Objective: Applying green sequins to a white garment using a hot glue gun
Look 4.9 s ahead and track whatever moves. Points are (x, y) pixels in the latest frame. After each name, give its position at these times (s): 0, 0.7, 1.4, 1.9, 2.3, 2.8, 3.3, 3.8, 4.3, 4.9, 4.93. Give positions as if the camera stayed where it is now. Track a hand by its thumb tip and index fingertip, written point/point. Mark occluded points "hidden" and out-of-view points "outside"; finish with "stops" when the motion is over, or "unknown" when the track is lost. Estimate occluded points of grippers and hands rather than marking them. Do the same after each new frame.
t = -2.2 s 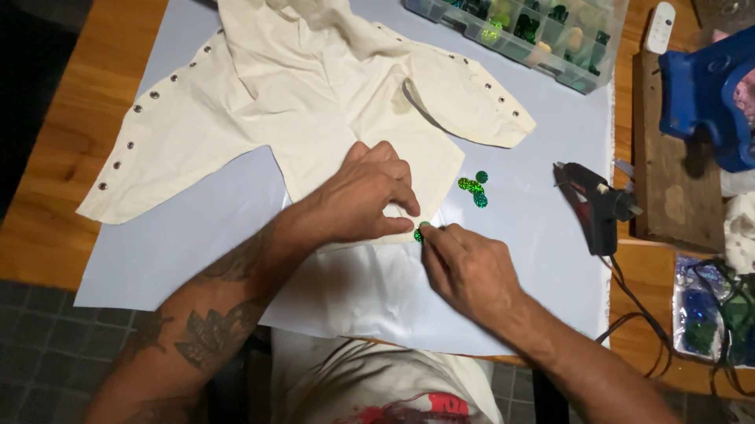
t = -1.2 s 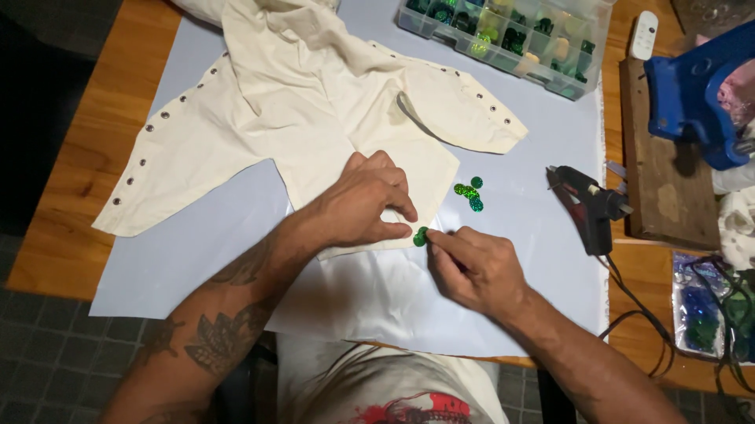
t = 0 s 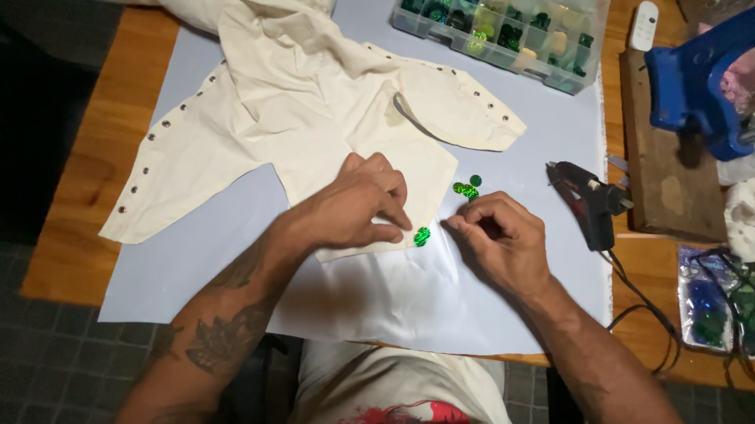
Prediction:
left hand: (399, 244)/(406, 230) (394, 253)/(416, 214) (392, 255)/(417, 206) (399, 245)/(406, 248) (394, 237)/(400, 245) (393, 231)/(397, 244) (393, 229)/(398, 239) (410, 244)/(412, 237) (419, 225)/(405, 224) (403, 176)/(384, 187) (405, 178)/(383, 189)
right hand: (450, 217)/(465, 224) (437, 252)/(440, 250) (427, 259)/(429, 257) (441, 259)/(440, 258) (433, 259)/(433, 256) (436, 262)/(435, 258) (437, 261)/(437, 259) (436, 258)/(436, 258) (432, 262)/(435, 259) (439, 251)/(437, 249) (440, 249)/(438, 246)

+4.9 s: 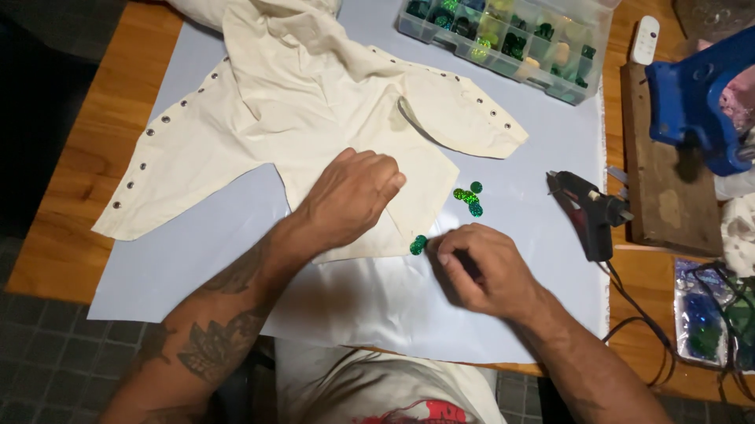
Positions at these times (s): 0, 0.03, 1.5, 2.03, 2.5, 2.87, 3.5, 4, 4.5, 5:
left hand: (406, 180)/(386, 190) (407, 182)/(384, 191) (422, 240)/(410, 234) (414, 246)/(402, 237) (414, 232)/(407, 226) (418, 221)/(417, 208) (413, 228)/(408, 211) (430, 239)/(432, 217) (453, 301)/(451, 311) (438, 308)/(410, 331)
right hand: (439, 256)/(437, 254) (440, 254)/(439, 251) (431, 239)/(426, 238) (441, 261)/(437, 271) (439, 262)/(436, 276) (453, 256)/(447, 261) (467, 220)/(470, 224) (484, 246)/(485, 245) (466, 310)/(464, 303) (518, 284)/(518, 293)

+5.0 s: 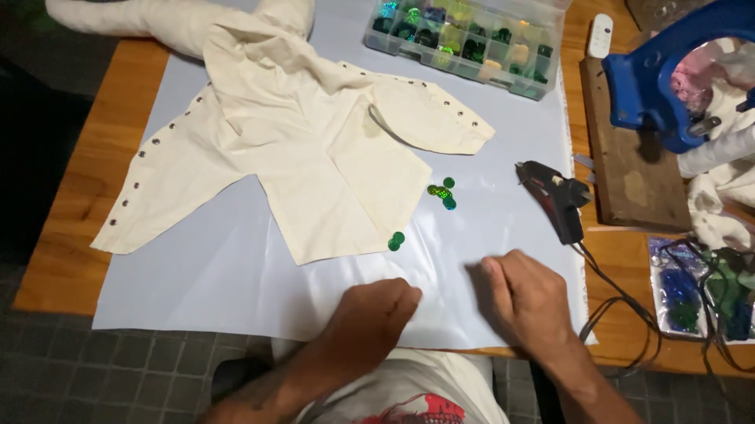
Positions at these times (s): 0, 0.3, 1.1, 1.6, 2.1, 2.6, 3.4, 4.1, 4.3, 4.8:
black hot glue gun: (557, 197) (557, 197) (557, 197) (566, 193) (556, 193) (529, 193) (533, 189) (532, 191) (533, 190) (540, 197)
left hand: (415, 294)/(390, 318) (420, 316)/(429, 324) (560, 258)/(538, 229) (586, 225)/(557, 213) (560, 236)/(545, 205) (549, 219)/(523, 201) (548, 219)/(532, 208) (551, 219)/(533, 209) (552, 219)/(534, 209) (548, 229)/(537, 212)
right hand: (488, 265)/(490, 275) (476, 273)/(502, 276) (603, 196)/(602, 191) (591, 199)/(598, 190) (580, 200)/(589, 193) (572, 193)/(575, 191) (566, 204)/(586, 200) (565, 203)/(580, 197) (568, 203)/(583, 196) (534, 203)/(521, 218)

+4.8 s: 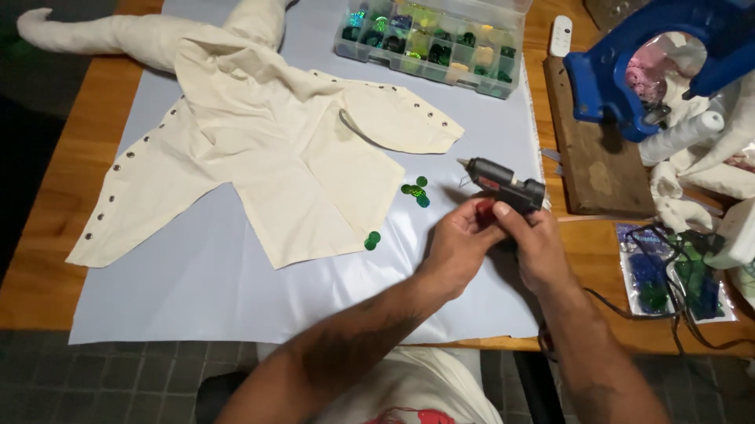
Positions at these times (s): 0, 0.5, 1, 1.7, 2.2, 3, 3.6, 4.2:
black hot glue gun: (507, 190) (443, 216) (419, 214) (420, 206) (416, 205) (417, 204) (440, 192) (424, 208)
left hand: (516, 220)/(506, 204) (358, 228)/(363, 223) (359, 237)/(376, 195) (358, 244)/(377, 195) (357, 243)/(376, 197) (364, 188)/(408, 178) (444, 224)/(455, 184) (512, 278)/(439, 192)
right hand: (501, 195)/(490, 211) (430, 223)/(435, 248) (410, 216)/(420, 242) (414, 213)/(434, 245) (412, 213)/(439, 246) (411, 212)/(438, 241) (433, 231)/(450, 242) (416, 222)/(432, 233)

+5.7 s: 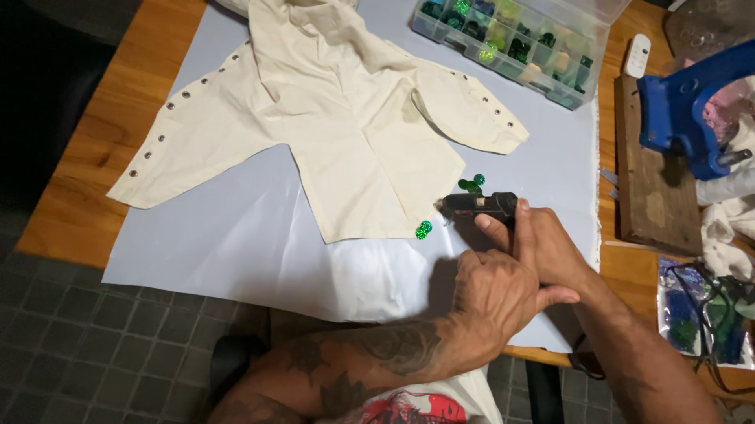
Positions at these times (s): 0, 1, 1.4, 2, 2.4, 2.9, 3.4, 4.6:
black hot glue gun: (486, 207) (489, 203) (490, 200) (494, 195) (496, 193) (497, 191) (497, 188) (562, 191)
left hand: (575, 299)/(522, 204) (577, 298)/(524, 199) (576, 294)/(524, 199) (576, 293)/(526, 202) (575, 291)/(530, 205) (576, 292)/(530, 204) (576, 291)/(530, 200) (511, 265)/(474, 195)
right hand: (481, 221)/(517, 240) (483, 215)/(517, 233) (487, 212)/(514, 232) (486, 202)/(502, 226) (488, 203)/(511, 233) (487, 198)/(508, 233) (483, 186)/(506, 225) (561, 225)/(581, 181)

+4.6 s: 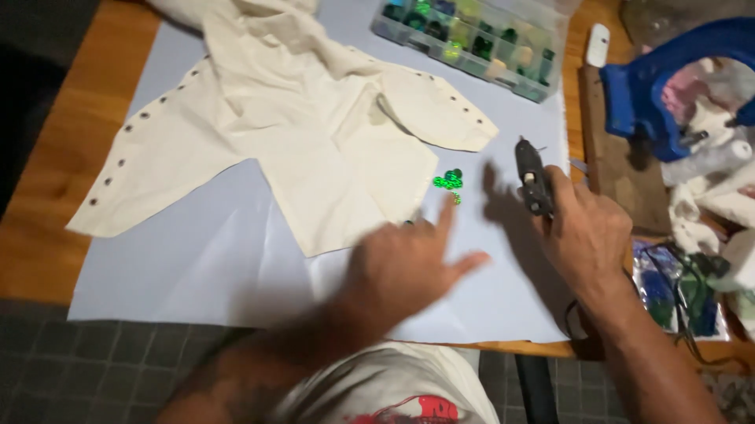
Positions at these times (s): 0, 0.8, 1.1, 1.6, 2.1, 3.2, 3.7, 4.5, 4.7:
black hot glue gun: (534, 183) (561, 206) stops
green sequin: (454, 199) (459, 195) (457, 198) (445, 210) (437, 207) (428, 186) (433, 178) (416, 213) (413, 215)
left hand: (488, 262)/(447, 195) (398, 235)/(423, 173) (394, 237)/(422, 173) (395, 236)/(419, 174) (387, 241)/(419, 174) (418, 191)/(415, 193) (425, 189)/(421, 191) (403, 197)/(394, 203) (401, 202)/(396, 201)
right hand: (536, 215)/(552, 172) (456, 206)/(464, 191) (458, 202)/(460, 198) (452, 205)/(452, 215) (437, 205)/(437, 204) (427, 189)/(424, 189) (432, 188)/(432, 189) (423, 217)/(424, 225) (420, 219)/(423, 226)

